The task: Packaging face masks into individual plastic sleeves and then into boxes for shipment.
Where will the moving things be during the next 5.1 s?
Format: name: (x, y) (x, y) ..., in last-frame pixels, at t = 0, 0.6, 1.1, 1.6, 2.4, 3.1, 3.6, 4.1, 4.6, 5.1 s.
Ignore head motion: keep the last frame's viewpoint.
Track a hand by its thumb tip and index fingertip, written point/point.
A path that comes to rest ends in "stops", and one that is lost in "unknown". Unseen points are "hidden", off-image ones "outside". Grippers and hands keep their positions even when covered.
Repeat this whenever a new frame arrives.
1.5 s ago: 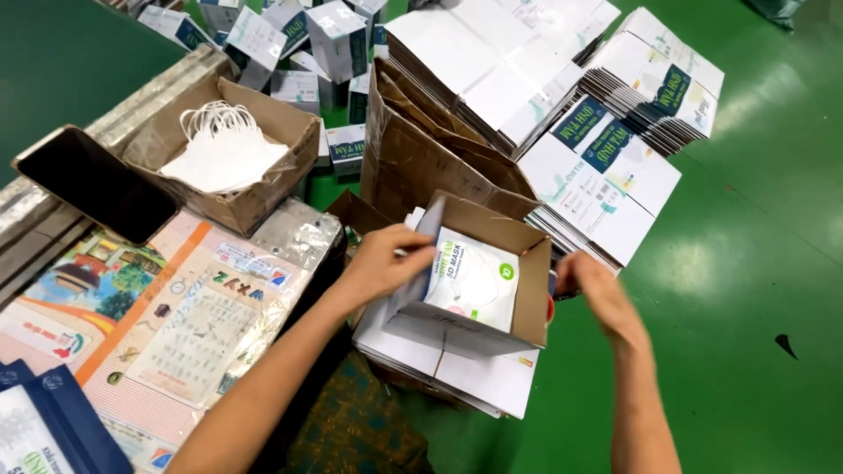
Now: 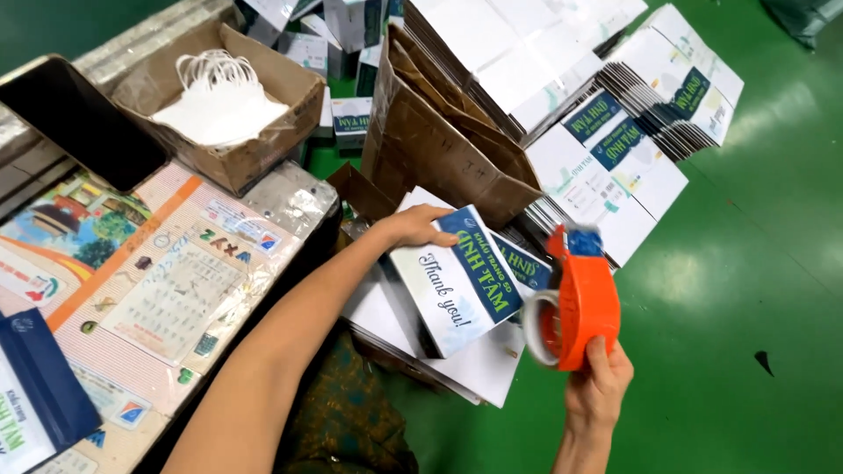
printed box filled with masks: (457, 280) (438, 281) (439, 276) (449, 282) (461, 273) (391, 254) hidden hidden hidden hidden
orange tape dispenser: (577, 305) (489, 273) (485, 274) (483, 281) (530, 446) (529, 409) (567, 389) (581, 396) (532, 330) (540, 357)
empty white printed carton: (474, 362) (474, 362) (474, 362) (474, 362) (474, 362) (474, 362) (474, 362) (513, 326) (509, 292) (490, 280)
left hand: (455, 243)/(460, 219) (470, 201)/(456, 215) (436, 186)/(423, 185) (428, 229)/(426, 228) (423, 218)/(422, 189) (399, 316)/(432, 270) (468, 260)/(500, 215) (428, 327)/(458, 302) (460, 236)/(440, 237) (451, 245)/(452, 237)
right hand: (588, 331)/(584, 316) (516, 294)/(505, 281) (517, 296)/(507, 284) (517, 295)/(506, 284) outside/(550, 454) (532, 425)/(537, 407) (562, 412)/(567, 394) (553, 387)/(576, 375) (513, 294)/(545, 276) (551, 200)/(579, 188)

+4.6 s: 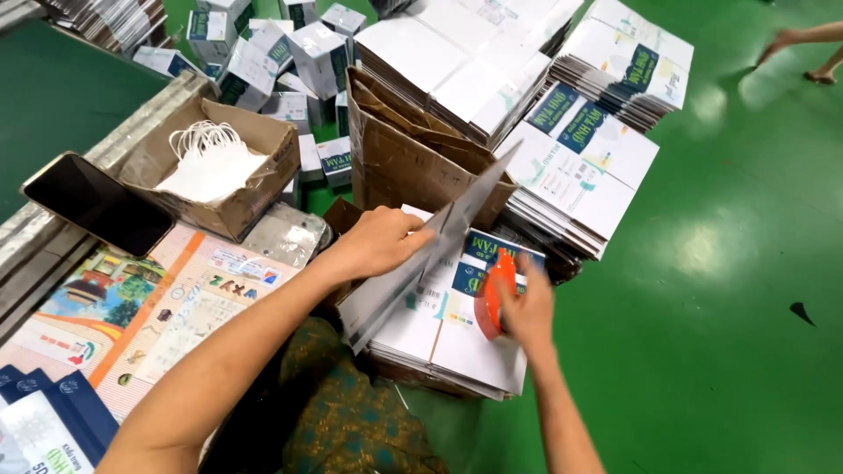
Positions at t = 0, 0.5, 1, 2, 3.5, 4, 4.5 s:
orange tape dispenser: (497, 295) (500, 313) (500, 313) (500, 313) (412, 240) (412, 238) (419, 243)
empty white printed carton: (432, 250) (434, 252) (438, 261) (414, 274) (419, 292) (417, 295) (404, 297)
left hand: (426, 230)/(413, 236) (419, 240)/(425, 235) (446, 231)/(414, 225) (416, 240)/(373, 194) (340, 212)/(378, 220) (385, 244)/(372, 225) (371, 269)/(316, 231)
right hand: (499, 277)/(524, 255) (507, 184)/(535, 169) (455, 260)/(478, 207) (485, 291)/(478, 262) (452, 218)/(447, 224) (453, 218)/(447, 220) (463, 232)/(458, 233)

